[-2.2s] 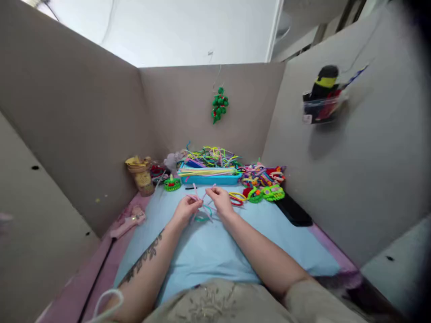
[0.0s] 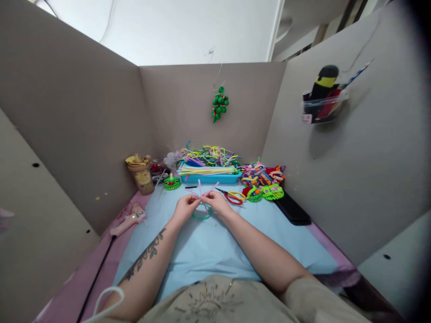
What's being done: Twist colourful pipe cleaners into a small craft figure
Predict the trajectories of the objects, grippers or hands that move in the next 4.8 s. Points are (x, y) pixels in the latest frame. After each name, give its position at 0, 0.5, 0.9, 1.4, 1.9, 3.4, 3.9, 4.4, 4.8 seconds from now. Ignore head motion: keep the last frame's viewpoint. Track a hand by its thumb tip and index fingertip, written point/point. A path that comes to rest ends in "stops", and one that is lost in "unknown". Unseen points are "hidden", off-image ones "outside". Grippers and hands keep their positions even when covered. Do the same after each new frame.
pink pipe cleaner bunch: (201, 197) (206, 190) (204, 191) (205, 188) (204, 195) (207, 189) (207, 190) (202, 197) (201, 199)
left hand: (201, 201)/(200, 202) (191, 191)/(188, 190) (203, 198)/(201, 192) (193, 192)/(193, 191) (199, 197)/(202, 201) (207, 202)/(206, 205) (205, 203)/(205, 206) (202, 199)/(200, 198) (203, 201)/(199, 199)
right hand: (200, 198)/(202, 199) (205, 191)/(208, 195) (206, 188)/(206, 194) (205, 190)/(206, 193) (203, 194)/(205, 198) (206, 190)/(208, 194) (207, 190)/(208, 194) (200, 198)/(201, 200) (202, 202)/(201, 203)

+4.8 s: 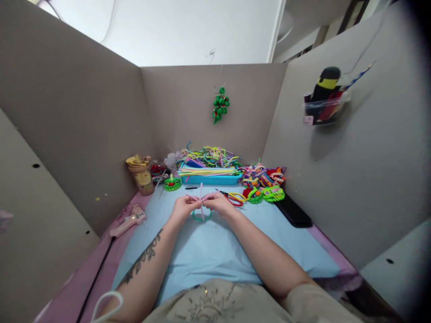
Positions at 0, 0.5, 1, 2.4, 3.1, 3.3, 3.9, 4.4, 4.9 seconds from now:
right hand: (202, 203)/(201, 204) (204, 203)/(204, 200) (200, 201)/(200, 203) (200, 200)/(195, 197) (202, 200)/(198, 199) (201, 200)/(199, 201) stops

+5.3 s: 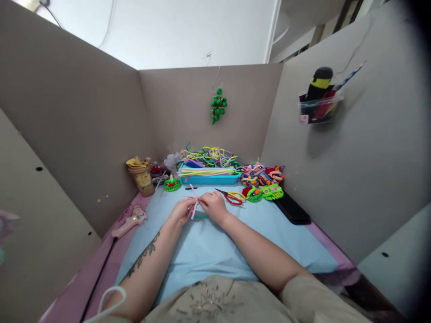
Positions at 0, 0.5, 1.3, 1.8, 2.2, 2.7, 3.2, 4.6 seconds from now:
pink pipe cleaner bunch: (196, 202) (198, 197) (200, 197) (202, 195) (209, 190) (210, 188) (207, 190) (200, 200)
left hand: (198, 199)/(197, 201) (200, 198)/(198, 199) (201, 200)/(198, 204) (201, 200)/(199, 200) (197, 200)/(197, 204) (186, 190)/(187, 190) (202, 202)/(199, 205) (199, 201)/(195, 206)
right hand: (200, 201)/(199, 202) (202, 199)/(199, 200) (201, 198)/(202, 201) (201, 196)/(206, 202) (207, 190)/(209, 194) (209, 189)/(211, 192) (207, 191)/(209, 194) (209, 197)/(208, 200)

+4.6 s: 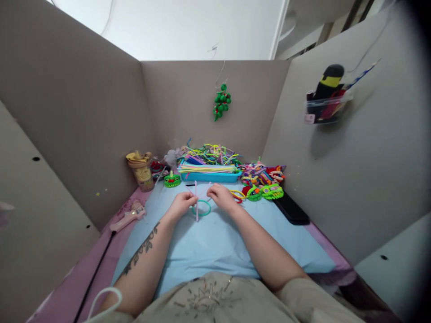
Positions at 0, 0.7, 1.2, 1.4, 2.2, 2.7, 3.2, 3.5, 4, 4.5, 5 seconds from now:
pink pipe cleaner bunch: (201, 197) (199, 193) (201, 195) (203, 193) (204, 193) (206, 189) (208, 190) (209, 190) (211, 187) (207, 187) (199, 190)
left hand: (199, 198)/(195, 203) (199, 193)/(197, 199) (202, 197)/(198, 197) (198, 192)/(196, 191) (192, 192)/(190, 195) (195, 190)/(197, 191) (201, 198)/(198, 201) (201, 200)/(198, 202) (193, 188)/(192, 187) (202, 195)/(200, 190) (199, 191)/(198, 192)
right hand: (209, 194)/(209, 197) (200, 198)/(199, 194) (200, 197)/(202, 198) (202, 196)/(204, 197) (203, 194)/(205, 197) (205, 191)/(206, 193) (207, 191)/(209, 194) (207, 192)/(209, 195) (209, 189)/(212, 191) (207, 190)/(210, 189) (200, 195)/(202, 192)

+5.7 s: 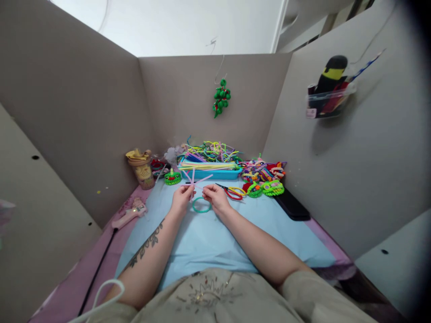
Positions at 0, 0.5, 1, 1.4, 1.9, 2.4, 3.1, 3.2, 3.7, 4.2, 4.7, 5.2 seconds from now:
pink pipe cleaner bunch: (193, 184) (192, 184) (190, 184) (193, 185) (193, 186) (188, 183) (199, 188) (199, 189) (200, 190) (196, 186) (196, 188) (188, 184)
right hand: (204, 189)/(206, 189) (204, 191)/(204, 189) (204, 192)/(206, 193) (203, 192)/(201, 191) (199, 198)/(198, 196) (203, 193)/(202, 185) (210, 186)/(210, 186) (210, 186)/(210, 185) (210, 185)/(211, 186) (210, 188)/(210, 184) (197, 198)/(196, 199) (200, 205)/(195, 207)

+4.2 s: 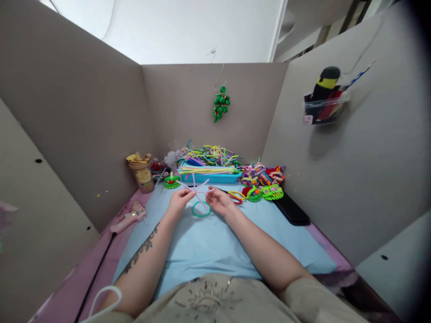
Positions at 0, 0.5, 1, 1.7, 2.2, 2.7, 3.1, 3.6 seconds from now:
pink pipe cleaner bunch: (196, 190) (196, 192) (188, 188) (202, 196) (200, 190) (195, 191) (198, 194) (194, 194)
left hand: (196, 193)/(195, 196) (196, 193)/(195, 197) (188, 189)/(186, 192) (198, 196)/(198, 195) (198, 193)/(199, 193) (195, 191)/(194, 198) (198, 194)/(197, 199) (194, 194)/(196, 197)
right hand: (210, 192)/(210, 188) (197, 202)/(195, 203) (199, 209)/(194, 211) (206, 191)/(207, 192) (208, 189)/(207, 188) (204, 192)/(203, 190) (200, 198)/(199, 199) (209, 197)/(208, 198)

